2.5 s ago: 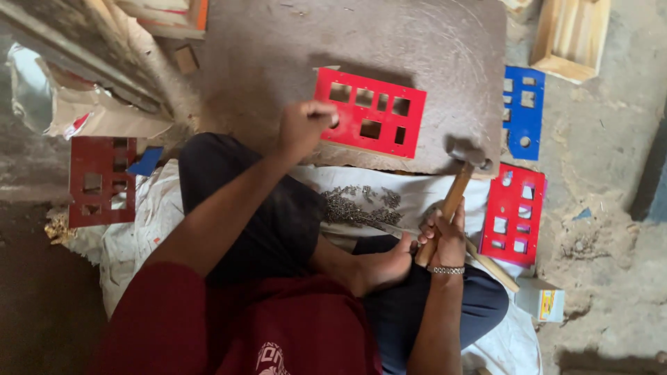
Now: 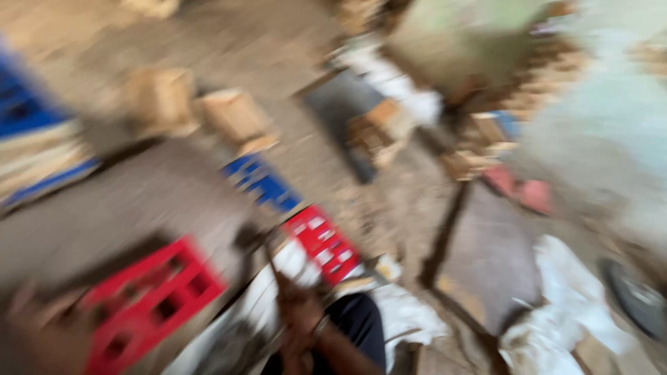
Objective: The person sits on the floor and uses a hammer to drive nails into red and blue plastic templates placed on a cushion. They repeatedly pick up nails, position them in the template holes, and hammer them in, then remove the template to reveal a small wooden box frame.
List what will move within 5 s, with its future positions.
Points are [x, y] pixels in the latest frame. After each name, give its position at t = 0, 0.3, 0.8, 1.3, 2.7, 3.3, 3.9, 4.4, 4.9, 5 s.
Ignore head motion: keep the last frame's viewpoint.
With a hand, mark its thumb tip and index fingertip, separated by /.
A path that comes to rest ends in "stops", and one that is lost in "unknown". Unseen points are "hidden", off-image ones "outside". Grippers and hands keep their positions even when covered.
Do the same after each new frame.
ball-peen hammer with wooden handle: [275, 273] [229, 266] [123, 291] [127, 279] [126, 281] [153, 224] [147, 249] [135, 293] [272, 260] [285, 261]
wooden box with red cut-out panel: hidden [160, 285] [148, 295] [148, 290] [145, 297] [147, 294] [146, 295] [152, 295] [153, 298] [156, 302]
right hand: [278, 300]/[281, 295] [248, 319]/[246, 286] [166, 326]/[149, 293] [166, 323]/[147, 291] [166, 325]/[149, 294] [176, 301]/[173, 268] [169, 312]/[161, 284] [170, 331]/[150, 301] [279, 305]/[284, 267] [293, 300]/[298, 267]

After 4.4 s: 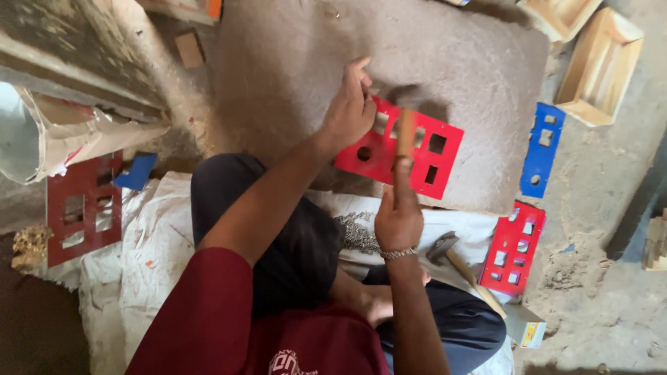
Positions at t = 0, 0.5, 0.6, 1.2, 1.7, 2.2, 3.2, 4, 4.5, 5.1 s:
ball-peen hammer with wooden handle: [405, 138] [482, 226] [483, 236] [481, 241] [481, 239] [476, 234] [481, 235] [602, 268] [532, 247] [475, 250]
wooden box with red cut-out panel: [401, 147] [403, 154] [400, 157] [426, 155] [409, 148] [387, 143] [477, 187] [469, 187] [465, 187] [393, 142]
left hand: [365, 94]/[362, 56] [375, 177]/[416, 114] [366, 187]/[415, 123] [404, 170]/[401, 120] [440, 144]/[436, 127] [355, 104]/[338, 86] [461, 192]/[489, 147] [449, 180]/[476, 147] [448, 185]/[473, 148] [357, 106]/[352, 110]
right hand: [389, 186]/[407, 156] [445, 257]/[478, 239] [452, 265]/[481, 249] [459, 259]/[484, 242] [461, 258]/[483, 240] [458, 253]/[479, 234] [453, 266]/[484, 244] [530, 312]/[593, 307] [489, 290]/[536, 277] [454, 271]/[479, 250]

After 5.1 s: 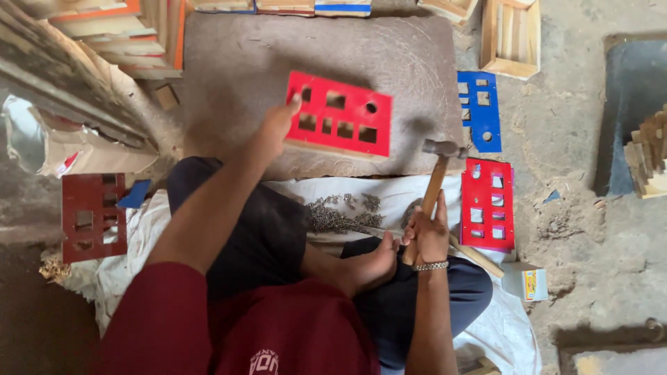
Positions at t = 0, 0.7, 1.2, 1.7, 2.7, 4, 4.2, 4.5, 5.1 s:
ball-peen hammer with wooden handle: [434, 187] [426, 183] [432, 186] [427, 186] [399, 124] [393, 104] [382, 113] [387, 110] [387, 109]
left hand: [299, 95]/[304, 105] [340, 226]/[343, 218] [348, 218]/[348, 217] [362, 101]/[365, 97] [364, 97]/[368, 90] [363, 97]/[355, 70] [364, 97]/[356, 71] [364, 97]/[355, 70] [361, 99]/[352, 66]
right hand: [418, 209]/[442, 190] [413, 209]/[432, 190] [418, 208]/[437, 189] [413, 206]/[434, 189] [389, 166]/[404, 139] [384, 149]/[394, 121] [382, 155]/[392, 127] [383, 153]/[395, 124] [383, 148]/[395, 120]

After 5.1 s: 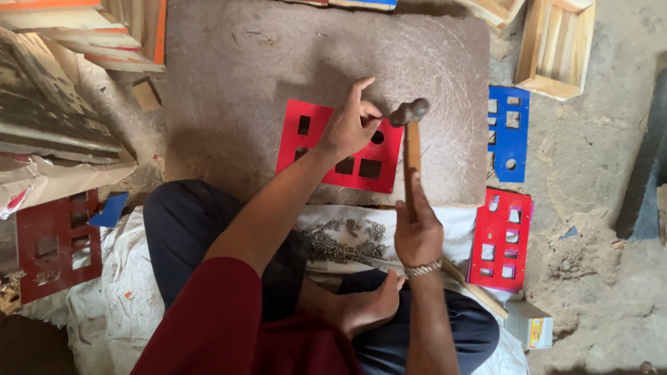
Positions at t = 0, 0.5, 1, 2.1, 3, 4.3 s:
ball-peen hammer with wooden handle: [412, 153] [407, 150] [412, 172] [443, 225] [439, 217] [347, 134]
wooden box with red cut-out panel: [340, 146] [344, 145] [343, 146] [350, 144] [350, 144] [359, 149]
left hand: [377, 121]/[370, 81] [371, 117]/[371, 91] [370, 112]/[369, 89] [358, 261]/[356, 259] [311, 110]/[317, 101] [320, 107]/[311, 78]
right hand: [402, 199]/[420, 170] [400, 196]/[418, 171] [396, 215]/[420, 189] [428, 250]/[451, 228] [429, 236]/[446, 213] [341, 184]/[354, 151]

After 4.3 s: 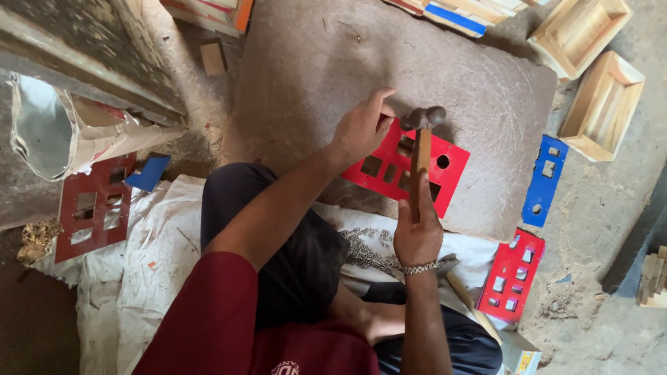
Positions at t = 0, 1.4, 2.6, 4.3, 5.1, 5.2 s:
ball-peen hammer with wooden handle: [421, 156] [442, 151] [470, 239] [482, 240] [503, 247] [493, 250]
open wooden box frame: [602, 105] [602, 105] [602, 105] hidden hidden [631, 192]
left hand: [389, 120]/[392, 91] [382, 119]/[382, 93] [347, 153]/[364, 148] [577, 111]/[587, 89] unknown
right hand: [402, 203]/[426, 174] [413, 199]/[440, 175] [444, 269]/[473, 249] [467, 257]/[477, 242] [489, 268]/[480, 258] [482, 266]/[474, 254]

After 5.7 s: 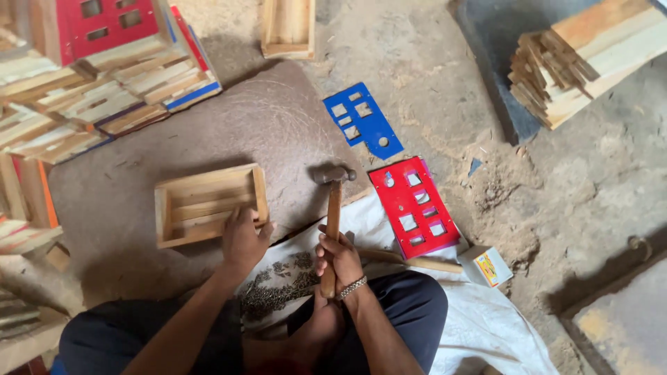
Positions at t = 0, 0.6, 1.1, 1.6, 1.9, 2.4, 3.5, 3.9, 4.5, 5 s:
ball-peen hammer with wooden handle: [333, 217] [336, 219] [296, 174] [296, 190] [308, 264] [181, 218] [262, 255] [228, 204] [300, 257] [329, 235]
open wooden box frame: [211, 205] [203, 197] [185, 191] [180, 195] [166, 199] [216, 174] [170, 202] [172, 200] [196, 197] [196, 222]
left hand: [274, 220]/[261, 218] [200, 187]/[191, 174] [195, 189]/[195, 172] [194, 189]/[192, 169] [188, 210]/[128, 177] [214, 193]/[193, 182] [182, 180]/[179, 169] [186, 174]/[184, 163] [190, 174]/[181, 164] [192, 227]/[151, 219]
right hand: [323, 235]/[320, 226] [329, 234]/[329, 229] [296, 228]/[310, 198] [286, 234]/[298, 229] [299, 293]/[308, 291] [190, 278]/[200, 251] [260, 297]/[272, 287] [233, 250]/[248, 218] [290, 282]/[299, 281] [324, 249]/[322, 247]

